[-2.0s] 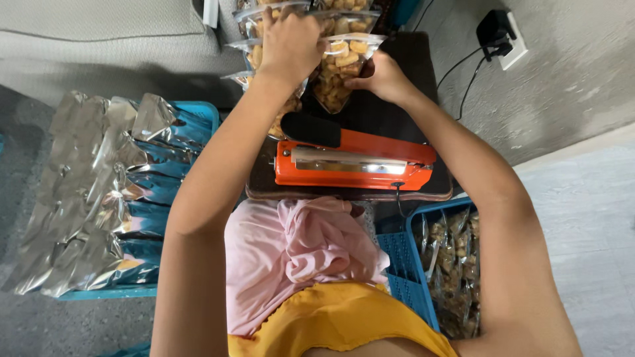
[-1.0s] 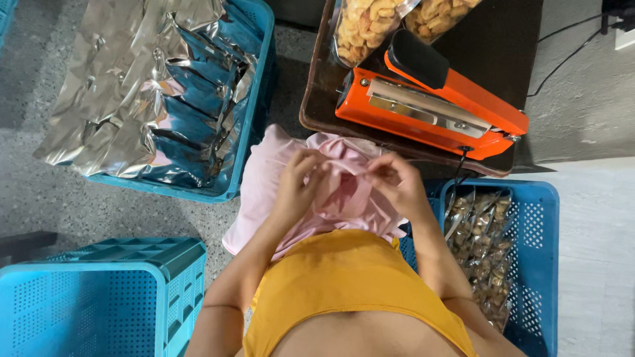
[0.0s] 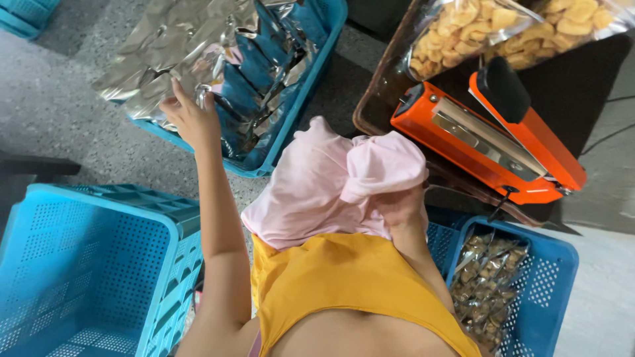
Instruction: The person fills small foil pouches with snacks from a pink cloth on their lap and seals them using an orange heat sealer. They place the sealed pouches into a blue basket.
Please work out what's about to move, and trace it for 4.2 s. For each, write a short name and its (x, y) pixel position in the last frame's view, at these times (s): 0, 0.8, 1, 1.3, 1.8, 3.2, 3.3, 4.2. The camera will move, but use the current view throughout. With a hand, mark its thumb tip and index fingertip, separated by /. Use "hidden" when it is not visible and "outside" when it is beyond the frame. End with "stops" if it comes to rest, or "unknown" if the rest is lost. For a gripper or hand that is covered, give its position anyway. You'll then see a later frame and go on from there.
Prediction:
pink cloth: (332, 183) (357, 186) (369, 191) (380, 201) (411, 206) (414, 196) (412, 186) (436, 193)
clear-front foil snack pouch: (203, 99) (237, 119) (311, 145) (369, 169) (378, 199) (380, 204) (382, 208) (397, 200)
left hand: (212, 93)/(177, 78) (217, 123)/(217, 117) (298, 138)/(310, 134) (384, 153)/(397, 146) (390, 146)/(386, 144) (403, 154)/(415, 156) (406, 157)/(417, 156) (392, 159)/(397, 153)
right hand: (423, 166)/(383, 145) (445, 169)/(440, 147) (437, 179)/(441, 157) (414, 204)/(418, 181) (433, 182)/(439, 173) (412, 194)/(418, 175) (408, 198)/(412, 173) (437, 180)/(438, 159)

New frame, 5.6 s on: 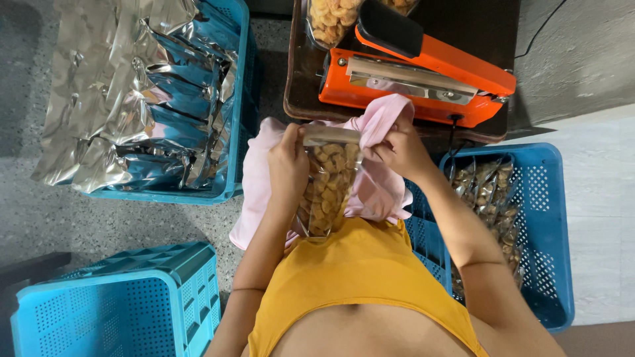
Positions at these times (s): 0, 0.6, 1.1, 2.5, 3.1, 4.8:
pink cloth: (369, 174) (341, 163) (339, 167) (318, 167) (345, 180) (319, 172)
clear-front foil snack pouch: (327, 180) (323, 185) (296, 125) (291, 130) (275, 132) hidden
left hand: (301, 134)/(303, 133) (306, 155)/(304, 133) (277, 129)/(280, 109) (271, 159)/(299, 140) (217, 135)/(240, 98) unknown
right hand: (372, 144)/(370, 135) (333, 173)/(332, 157) (323, 182)/(320, 165) (312, 172)/(313, 144) (340, 230)/(332, 197) (439, 117)/(438, 112)

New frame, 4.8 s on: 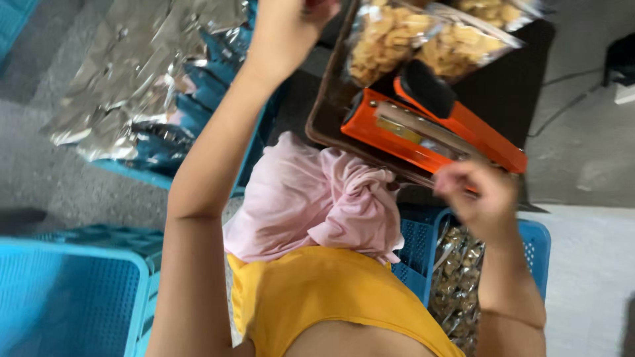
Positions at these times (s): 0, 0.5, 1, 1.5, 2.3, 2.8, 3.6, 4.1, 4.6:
pink cloth: (317, 203) (285, 196) (277, 188) (336, 207) (356, 221) (343, 206) (340, 207) (347, 207) (347, 212)
clear-front foil snack pouch: hidden (103, 130) (133, 141) (299, 210) (317, 216) (307, 220) (310, 220) (319, 213) (317, 213)
right hand: (439, 183)/(440, 178) (336, 220)/(340, 216) (396, 178)/(370, 157) (384, 217)/(388, 217) (371, 212)/(365, 226) (372, 229)/(362, 216) (346, 192)/(343, 176) (356, 201)/(359, 184) (360, 203)/(367, 187)

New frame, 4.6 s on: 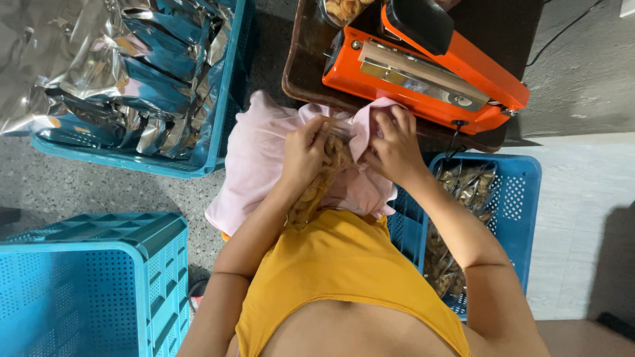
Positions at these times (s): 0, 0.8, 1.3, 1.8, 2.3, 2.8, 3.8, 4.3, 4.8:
pink cloth: (352, 169) (350, 175) (357, 177) (361, 181) (322, 151) (317, 155) (311, 181) (326, 147) (346, 160)
clear-front foil snack pouch: (320, 174) (317, 175) (324, 173) (336, 161) (318, 160) (292, 102) (316, 108) (310, 103) (284, 104)
left hand: (328, 124)/(331, 122) (313, 136)/(317, 128) (322, 136)/(327, 128) (321, 115)/(306, 100) (292, 147)/(309, 120) (280, 128)/(291, 136) (259, 90)/(263, 72) (274, 133)/(287, 90) (243, 118)/(266, 83)
right hand: (364, 156)/(370, 138) (352, 149)/(361, 139) (357, 151)/(364, 140) (381, 136)/(378, 132) (313, 168)/(322, 128) (310, 164)/(324, 132) (330, 191)/(359, 157) (303, 153)/(328, 110) (309, 187)/(339, 138)

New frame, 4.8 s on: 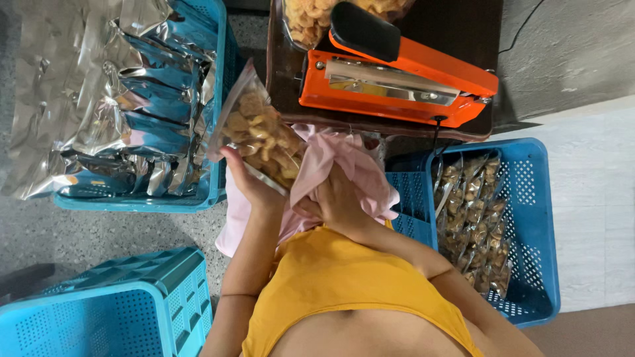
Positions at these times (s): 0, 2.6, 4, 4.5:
pink cloth: (322, 174) (347, 140) (284, 186) (305, 195)
right hand: (297, 204)/(314, 155) outside (341, 176)/(343, 175) (351, 215)/(354, 191)

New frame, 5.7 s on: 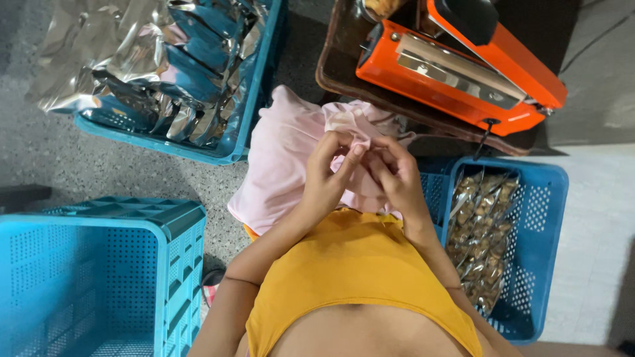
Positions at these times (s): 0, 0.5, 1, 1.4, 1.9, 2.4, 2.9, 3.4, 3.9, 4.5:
pink cloth: (308, 154) (282, 145) (291, 151) (298, 146) (312, 161) (330, 157) (382, 166) (390, 160) (376, 149) (364, 156)
clear-front foil snack pouch: hidden hidden (141, 22) (142, 44) (238, 118) (352, 167) (346, 164) (349, 162) (348, 176) (354, 176)
left hand: (362, 151)/(356, 149) (337, 121)/(327, 115) (153, 6)/outside (153, 46)/(131, 53) (218, 119)/(222, 111) (341, 139)/(352, 123) (332, 121)/(341, 112) (356, 112)/(354, 109) (359, 133)/(367, 111) (365, 119)/(373, 109)
right hand: (370, 159)/(366, 148) (343, 165)/(342, 147) (341, 161)/(338, 127) (345, 164)/(344, 124) (366, 162)/(372, 112) (397, 145)/(395, 131) (392, 135)/(390, 125) (391, 140)/(398, 121) (373, 141)/(388, 118) (378, 141)/(382, 121)

